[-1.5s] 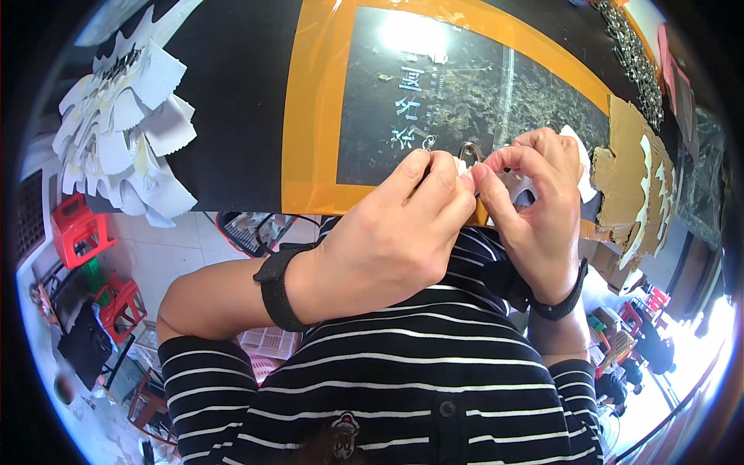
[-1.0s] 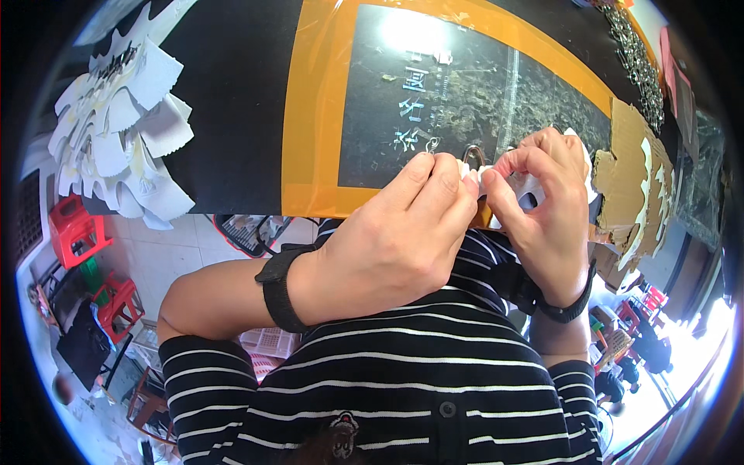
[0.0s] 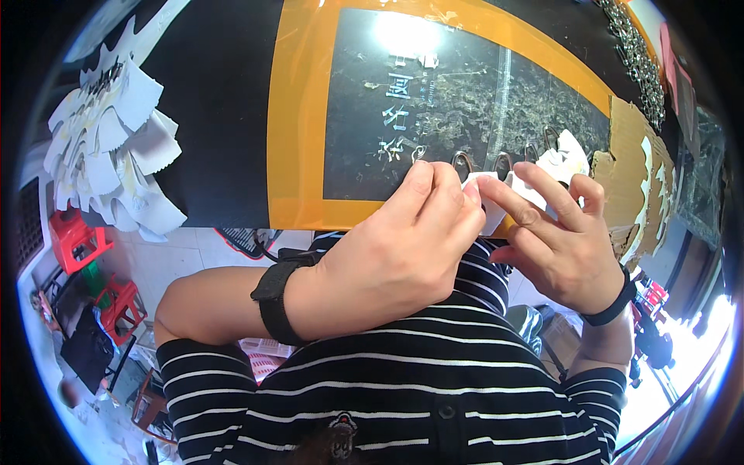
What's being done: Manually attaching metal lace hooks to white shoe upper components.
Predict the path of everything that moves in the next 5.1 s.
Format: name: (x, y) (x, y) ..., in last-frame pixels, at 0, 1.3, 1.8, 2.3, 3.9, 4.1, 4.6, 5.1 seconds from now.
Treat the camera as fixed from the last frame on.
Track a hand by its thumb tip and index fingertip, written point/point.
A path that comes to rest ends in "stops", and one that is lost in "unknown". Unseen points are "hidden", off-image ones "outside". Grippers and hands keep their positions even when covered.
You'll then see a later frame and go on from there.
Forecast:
white shoe upper piece with metal lace hooks: (488, 189) (483, 191) (476, 184) (449, 179) (432, 140) (423, 135) (422, 145) (418, 144)
left hand: (427, 238)/(458, 188) (417, 229)/(435, 206) (408, 205)/(426, 194) (416, 180)/(455, 127) (448, 231)/(496, 194) (465, 233)/(499, 190) (470, 238)/(488, 192) (472, 237)/(490, 196)
right hand: (506, 247)/(522, 237) (517, 233)/(516, 220) (496, 220)/(490, 206) (491, 203)/(485, 192) (510, 173)/(531, 181) (507, 176)/(528, 183) (511, 198)/(526, 187) (514, 193)/(527, 182)

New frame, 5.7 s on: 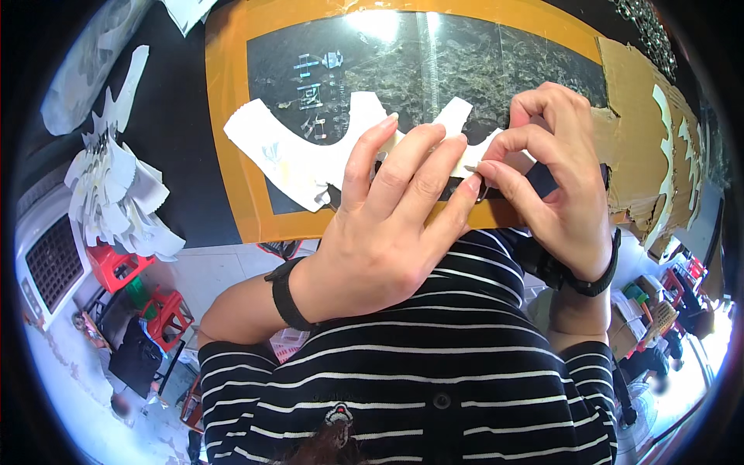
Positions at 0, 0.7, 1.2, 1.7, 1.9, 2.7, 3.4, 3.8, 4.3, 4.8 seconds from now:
white shoe upper piece with metal lace hooks: (372, 142) (429, 127) (407, 129) (401, 124) (400, 122) (398, 139) (485, 122) (550, 173) (574, 191) (593, 223)
left hand: (447, 226)/(466, 186) (444, 166)/(453, 144) (457, 139)/(447, 122) (451, 129)/(436, 119) (453, 126)/(434, 122) (451, 140)/(440, 130) (482, 153)/(477, 146) (532, 201)/(519, 181) (564, 245)/(541, 225) (671, 366)/(598, 37)
right hand: (496, 168)/(504, 147) (508, 162)/(522, 134) (496, 143)/(508, 131) (495, 131)/(512, 130) (496, 128)/(510, 129) (499, 140)/(520, 138) (565, 158)/(618, 142) (600, 201)/(626, 165) (617, 218)/(634, 156) (638, 239)/(666, 128)

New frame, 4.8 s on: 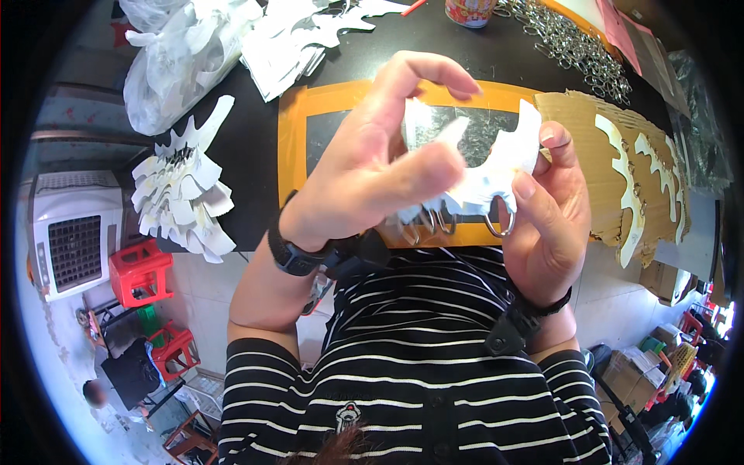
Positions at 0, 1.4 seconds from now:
white shoe upper piece with metal lace hooks: (474, 180) (496, 147)
left hand: (464, 165)/(468, 97) (522, 179)/(511, 182)
right hand: (521, 188)/(539, 126) (518, 167)/(532, 95)

